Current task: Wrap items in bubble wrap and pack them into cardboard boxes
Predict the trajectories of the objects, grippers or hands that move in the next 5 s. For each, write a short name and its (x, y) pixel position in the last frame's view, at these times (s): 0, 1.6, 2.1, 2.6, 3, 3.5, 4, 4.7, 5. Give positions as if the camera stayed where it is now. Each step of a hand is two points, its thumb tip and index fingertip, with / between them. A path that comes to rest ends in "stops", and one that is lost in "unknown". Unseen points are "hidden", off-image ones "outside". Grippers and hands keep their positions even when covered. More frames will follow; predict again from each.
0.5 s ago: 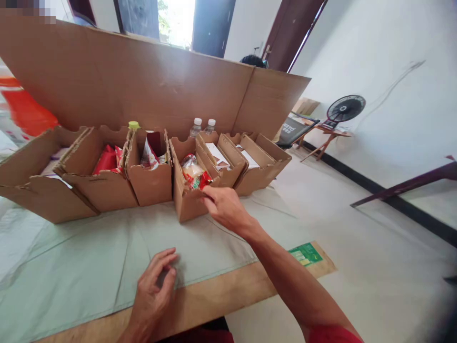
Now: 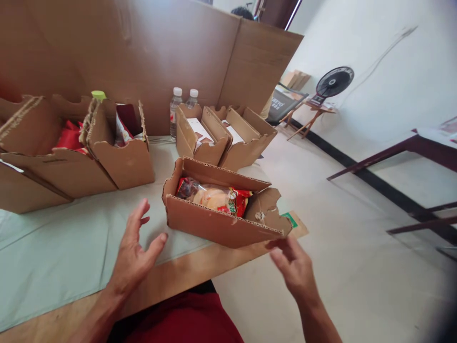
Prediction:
cardboard box with rice cracker packet: (221, 208) (174, 174) stops
bubble wrap strip: hidden outside (3, 263) (78, 258) (144, 245) (147, 247) (142, 248) (123, 252) (118, 254)
left hand: (165, 229)/(149, 200) (144, 275)/(143, 239) unknown

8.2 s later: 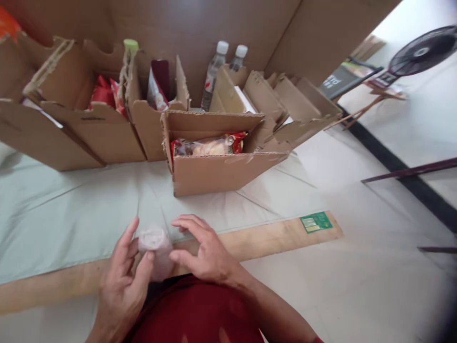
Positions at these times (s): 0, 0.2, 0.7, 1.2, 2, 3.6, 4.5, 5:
cardboard box with rice cracker packet: (218, 155) (218, 155) (218, 155) (222, 155) (216, 160) (228, 175) (219, 139) (209, 118)
bubble wrap strip: (156, 251) (182, 265) (259, 205) (255, 164) (252, 159) (257, 183) hidden hidden
left hand: (154, 245)/(135, 220) (176, 253)/(159, 221) (185, 219)/(188, 182) (199, 192)/(217, 178) (197, 188)/(182, 166) (191, 212)/(169, 188) (208, 184)/(198, 155) (202, 176)/(200, 168)
right hand: (167, 256)/(167, 227) (181, 257)/(177, 242) (275, 199)/(273, 187) (264, 157)/(270, 167) (253, 181)/(253, 166) (261, 211)/(272, 165) (235, 177)/(236, 176) (224, 181)/(219, 175)

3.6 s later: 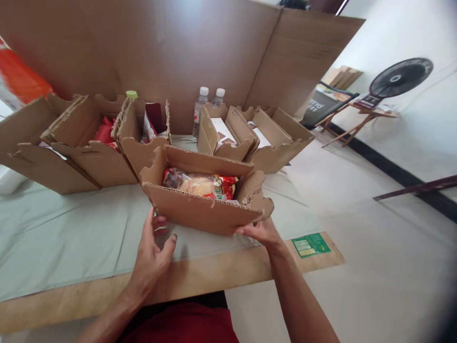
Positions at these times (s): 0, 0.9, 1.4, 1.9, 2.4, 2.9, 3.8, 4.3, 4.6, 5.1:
cardboard box with rice cracker packet: (204, 195) (198, 163) (187, 126) stops
cardboard box with maroon and white pouch: (144, 133) (144, 133) (144, 133) (144, 133) (145, 140) (145, 250) (155, 185) stops
bubble wrap strip: hidden hidden hidden hidden hidden hidden outside outside (85, 279) (171, 255)
left hand: (171, 232)/(153, 208) (189, 204)/(181, 177) (185, 196)/(185, 189) (190, 215)/(195, 193) (171, 287)/(183, 267) (111, 267)/(93, 236) (29, 208)/(30, 196) outside (51, 297)/(68, 286) (110, 276)/(117, 252)
right hand: (235, 230)/(248, 185) (215, 197)/(217, 196) (208, 201)/(204, 195) (203, 198)/(197, 193) (149, 151)/(147, 148) (227, 277)/(214, 257) (213, 210)/(217, 205) (214, 213)/(218, 211) (203, 246)/(203, 236) (177, 262)/(175, 257)

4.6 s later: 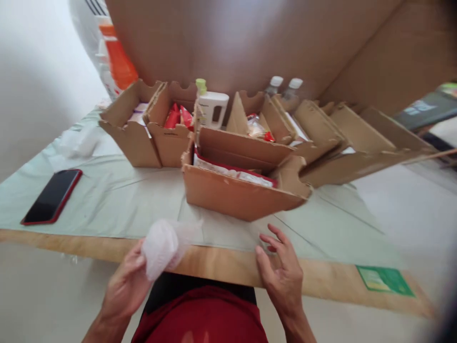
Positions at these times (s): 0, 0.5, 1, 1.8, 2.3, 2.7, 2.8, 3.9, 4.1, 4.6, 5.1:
cardboard box with maroon and white pouch: (241, 179) (241, 179) (241, 179) (227, 179) (226, 167) stops
bubble wrap strip: (168, 244) (238, 247) (240, 259) (218, 243) (218, 243) (208, 240) (207, 238) (220, 234) (224, 239) (169, 235) (164, 211)
left hand: (145, 250)/(150, 244) (184, 248)/(184, 228) (191, 246)/(185, 249) (197, 209)/(186, 203) (192, 206)/(178, 190) (205, 259)/(212, 229) (195, 257)/(203, 229) (177, 227)/(168, 223) (173, 231)/(168, 231) (157, 183)/(154, 164) (155, 234)/(151, 212)
right hand: (261, 246)/(261, 237) (244, 255)/(238, 249) (300, 259)/(291, 257) (257, 207)/(258, 196) (269, 204)/(269, 187) (216, 247)/(214, 226) (221, 251)/(220, 228) (273, 234)/(272, 228) (281, 244)/(280, 246) (190, 294)/(178, 279) (189, 236)/(188, 212)

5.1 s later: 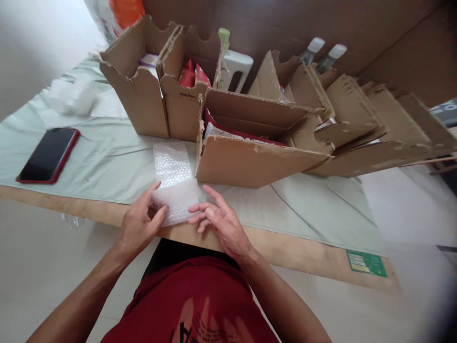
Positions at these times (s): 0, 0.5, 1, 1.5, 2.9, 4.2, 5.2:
cardboard box with maroon and white pouch: (257, 141) (257, 141) (257, 141) (257, 141) (257, 141) (267, 136) (243, 151)
bubble wrap strip: (175, 184) (173, 181) (176, 191) (174, 198) (204, 234) (238, 140) (246, 131)
left hand: (164, 206)/(159, 184) (166, 208)/(152, 180) (167, 212)/(166, 197) (163, 209)/(163, 193) (180, 230)/(195, 221) (264, 159)/(250, 155) (219, 167)/(203, 151)
right hand: (203, 210)/(200, 187) (191, 217)/(180, 214) (191, 222)/(184, 212) (186, 223)/(184, 207) (214, 222)/(199, 215) (265, 129)/(260, 129) (273, 174)/(278, 151)

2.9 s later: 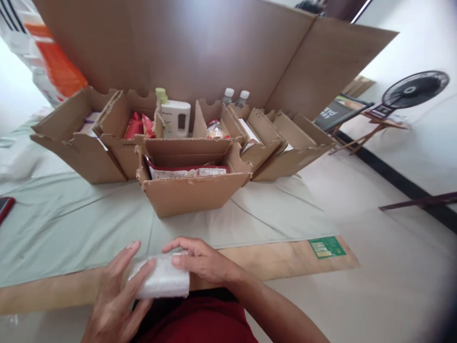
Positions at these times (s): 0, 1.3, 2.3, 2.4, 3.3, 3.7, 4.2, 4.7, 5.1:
cardboard box with maroon and white pouch: (191, 177) (199, 163) (193, 178) (195, 178) (198, 232) (210, 216) (187, 212) (206, 189) (206, 183)
bubble wrap strip: (163, 276) (185, 175) (190, 163) (192, 163) (196, 193) (203, 189) (188, 195) (211, 178) (217, 176)
left hand: (142, 281)/(154, 264) (197, 188)/(191, 186) (173, 199)/(159, 186) (176, 198)/(163, 187) (163, 248)/(150, 221) (173, 246)/(163, 235) (140, 247)/(131, 234) (179, 213)/(164, 188) (183, 216)/(173, 189)
right hand: (169, 260)/(160, 255) (202, 159)/(199, 160) (217, 195)/(220, 173) (220, 195)/(223, 172) (241, 251)/(239, 212) (240, 245)/(242, 208) (241, 226)/(241, 194) (233, 230)/(228, 211) (225, 221)/(225, 220)

